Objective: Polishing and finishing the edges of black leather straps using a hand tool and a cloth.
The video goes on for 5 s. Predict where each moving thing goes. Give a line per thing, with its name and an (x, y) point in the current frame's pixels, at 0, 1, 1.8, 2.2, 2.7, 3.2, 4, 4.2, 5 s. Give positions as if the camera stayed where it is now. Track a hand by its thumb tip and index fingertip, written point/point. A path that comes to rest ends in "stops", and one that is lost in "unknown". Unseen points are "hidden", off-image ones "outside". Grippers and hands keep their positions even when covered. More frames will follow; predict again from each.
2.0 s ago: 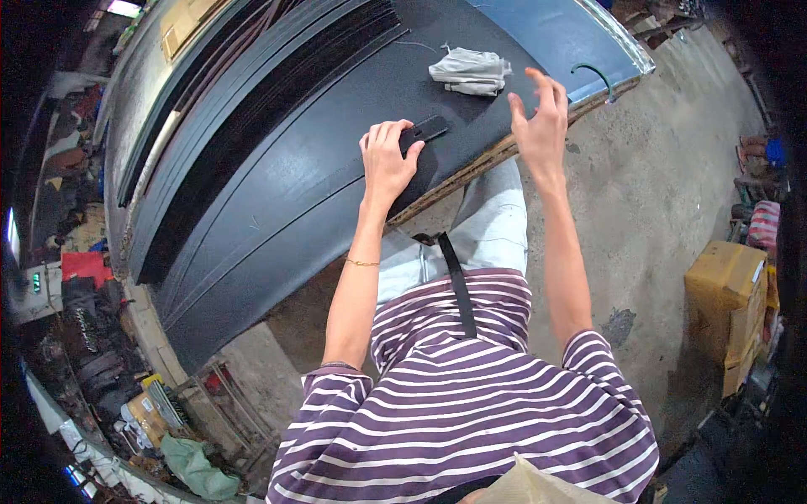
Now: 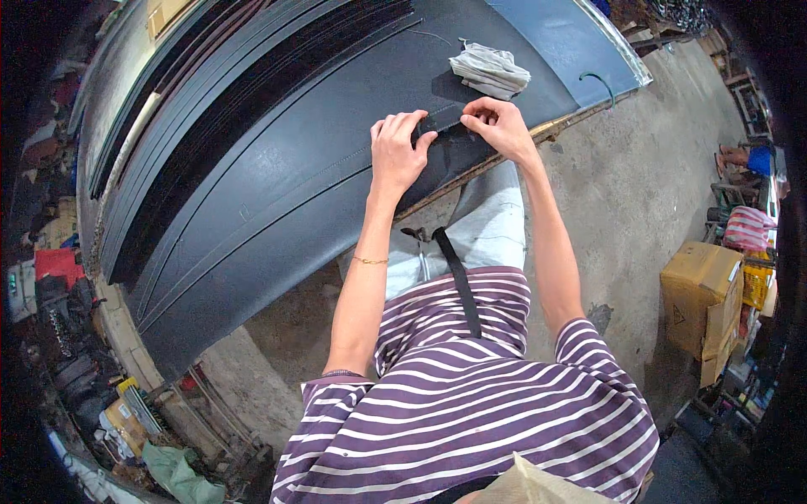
black leather strap: (309, 184) (285, 212) (276, 199) (245, 225) (246, 217) (302, 185) stops
grey cloth: (489, 71) (489, 71) (489, 71) (489, 71) (489, 71) (489, 71) (489, 71) (489, 71) (473, 86)
curved green incense coil piece: (601, 79) (601, 79) (601, 79) (601, 79) (601, 79) (601, 79) (619, 84) (636, 107) (565, 134)
left hand: (435, 133)/(425, 114) (438, 117)/(426, 117) (306, 195)/(281, 179) (306, 192)/(281, 178) (309, 185)/(287, 171) (297, 195)/(279, 179) (293, 200)/(275, 183) (293, 198)/(276, 186) (473, 99)/(466, 91)
right hand: (466, 121)/(466, 115) (472, 123)/(467, 90) (444, 106)/(452, 97) (448, 95)/(456, 95) (461, 94)/(462, 88) (634, 46)/(635, 43) (624, 90)/(619, 87) (641, 114)/(634, 105) (564, 132)/(562, 130)

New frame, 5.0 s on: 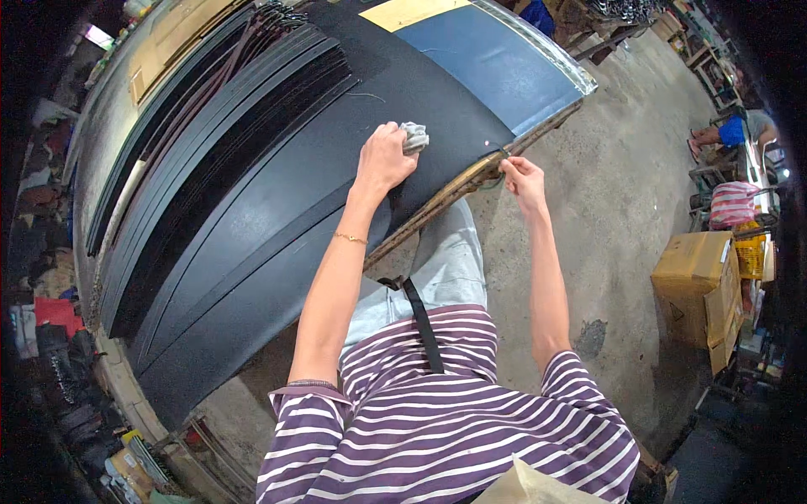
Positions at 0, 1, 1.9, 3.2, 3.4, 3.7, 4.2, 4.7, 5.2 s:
grey cloth: (407, 139) (311, 149) (311, 149) (311, 149) (311, 149) (311, 149) (309, 152) (308, 149) (380, 183)
curved green incense coil piece: (504, 165) (531, 172) (420, 136) (412, 150) (411, 145) (408, 146) (408, 148) (409, 144) (439, 116)
left hand: (410, 150)/(403, 144) (371, 173)/(361, 159) (379, 177)/(370, 171) (374, 177)/(373, 172) (360, 182)/(358, 177) (304, 179)/(291, 169) (329, 140)/(326, 121) (328, 138)/(320, 132) (385, 195)/(388, 167)
right hand: (507, 163)/(506, 160) (544, 172)/(542, 165) (431, 120)/(430, 116) (414, 154)/(409, 150) (416, 149)/(413, 144) (417, 149)/(412, 144) (420, 150)/(416, 144) (420, 146)/(416, 140) (470, 109)/(461, 102)

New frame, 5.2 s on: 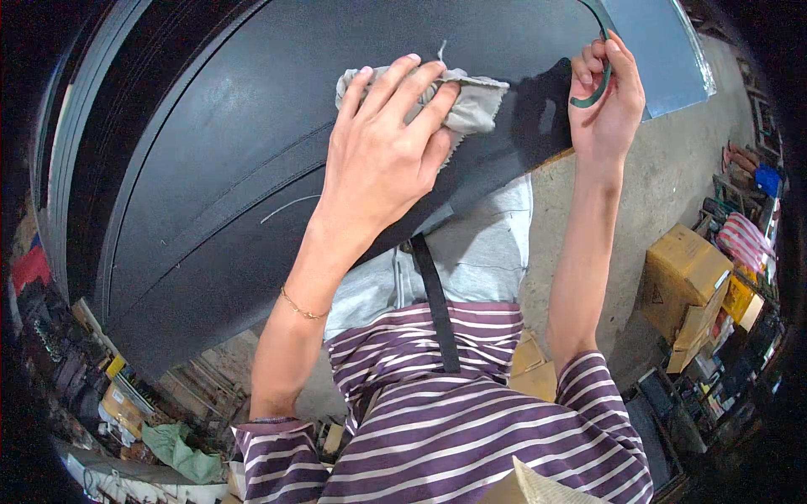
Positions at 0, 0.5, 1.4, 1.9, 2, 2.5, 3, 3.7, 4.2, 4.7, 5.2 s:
grey cloth: (426, 101) (395, 51) (381, 79) (395, 82) (400, 87) (387, 91) (386, 97) (378, 96) (362, 100) (349, 104) (347, 100)
curved green incense coil piece: (607, 53) (595, 55) (596, 55) (589, 59) (582, 59) (581, 83) (541, 109) (543, 110) (542, 109) (557, 111) (685, 146)
left hand: (436, 128)/(454, 83) (391, 58)/(379, 40) (405, 113)/(433, 81) (445, 121)/(448, 108) (444, 117)/(444, 108) (452, 122)/(453, 105) (432, 117)/(433, 110) (414, 110)/(411, 102) (415, 120)/(412, 87) (388, 120)/(385, 83) (383, 121)/(379, 86)
right hand: (617, 50)/(602, 30) (601, 46)/(592, 32) (602, 47)/(593, 32) (593, 48)/(585, 35) (582, 49)/(574, 38) (574, 68)/(569, 57) (523, 98)/(519, 89) (523, 100)/(519, 91) (527, 98)/(523, 89) (544, 102)/(540, 91) (682, 143)/(679, 131)

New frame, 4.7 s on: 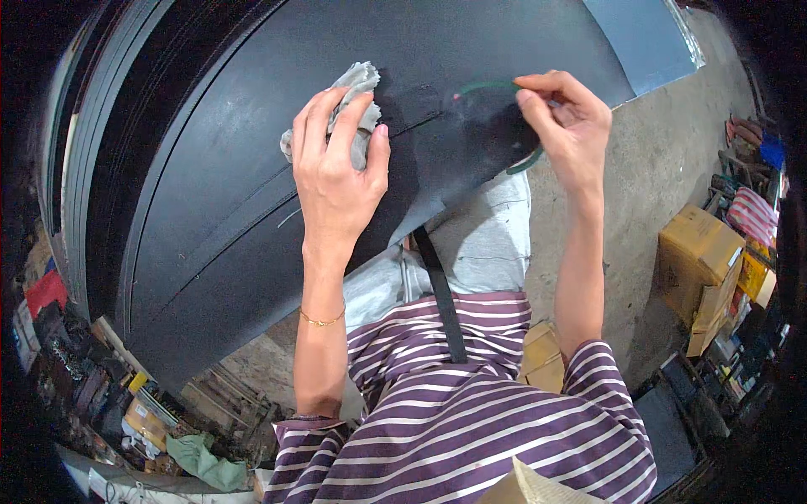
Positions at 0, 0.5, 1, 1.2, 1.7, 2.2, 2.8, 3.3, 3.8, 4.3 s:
grey cloth: (340, 116) (341, 112) (345, 114) (343, 109) (344, 111) (340, 111) (341, 112) (340, 110) (499, 38) (288, 109)
curved green incense coil piece: (536, 101) (677, 121) (648, 150) (643, 160) (621, 127) (607, 132) (634, 170) (641, 183) (645, 166) (651, 191)
left hand: (377, 127)/(369, 94) (373, 129)/(365, 97) (370, 123)/(360, 88) (367, 123)/(357, 88) (365, 124)/(357, 88) (360, 123)/(354, 87) (359, 123)/(354, 89) (358, 122)/(352, 86) (542, 79)/(543, 43) (330, 103)/(308, 76)
right hand: (522, 93)/(517, 83) (673, 118)/(670, 106) (651, 153)/(646, 146) (651, 153)/(645, 147) (625, 131)/(623, 121) (613, 133)/(610, 125) (644, 170)/(636, 153) (650, 179)/(644, 164) (647, 181)/(646, 169) (657, 195)/(658, 184)

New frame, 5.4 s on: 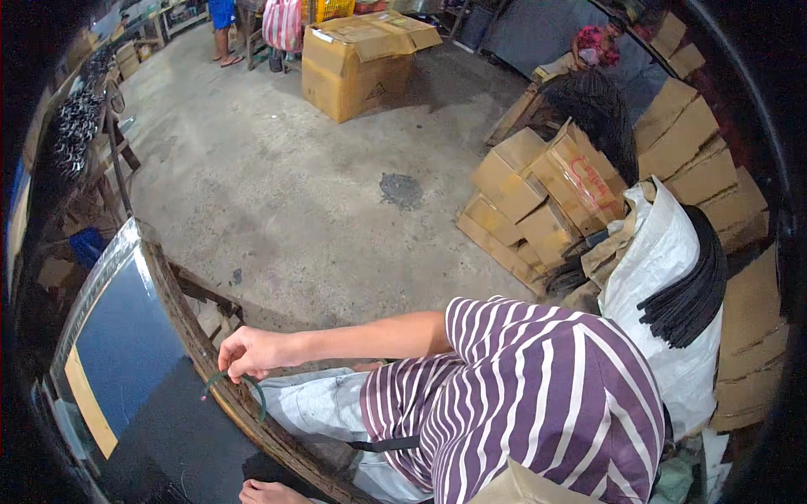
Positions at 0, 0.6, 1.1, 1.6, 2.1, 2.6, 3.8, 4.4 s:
curved green incense coil piece: (242, 379) (222, 426) (231, 443) (231, 450) (229, 450) (230, 447) (232, 432) (222, 424)
left hand: (247, 483)/(248, 484) outside outside outside unknown
right hand: (235, 379)/(227, 374) (219, 431)/(214, 430) (232, 447)/(230, 450) (231, 454)/(228, 457) (228, 454)/(226, 456) (230, 452)/(228, 454) (233, 439)/(228, 440) (217, 430)/(213, 431)

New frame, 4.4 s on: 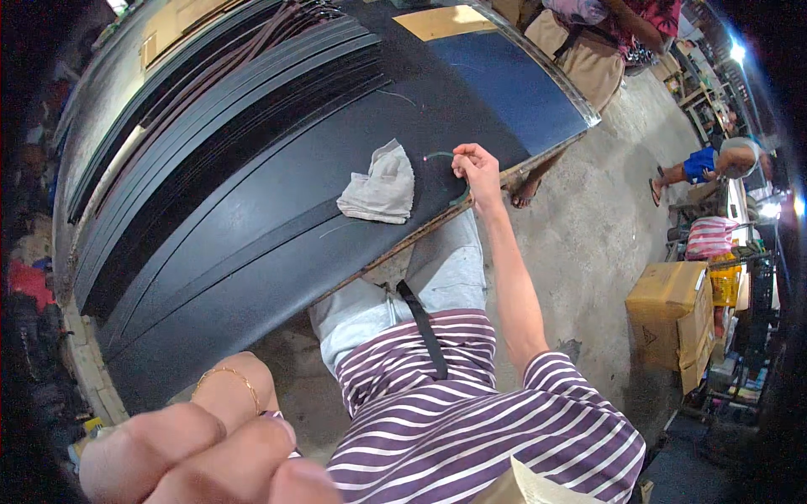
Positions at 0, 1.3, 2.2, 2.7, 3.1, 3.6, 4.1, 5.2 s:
grey cloth: (381, 188) (364, 166) (363, 166) stops
left hand: outside (395, 197)/(408, 180) (394, 195)/(403, 169) (398, 193)/(401, 168) (398, 195)/(402, 169) (397, 192)/(403, 168) (393, 187)/(387, 165) (391, 188)/(387, 160)
right hand: (454, 156)/(453, 152) (466, 144)/(464, 141) (462, 145)/(461, 141) (464, 143)/(463, 139) (465, 145)/(464, 141) (467, 142)/(465, 137) (455, 149)/(453, 146) (442, 158)/(441, 151)

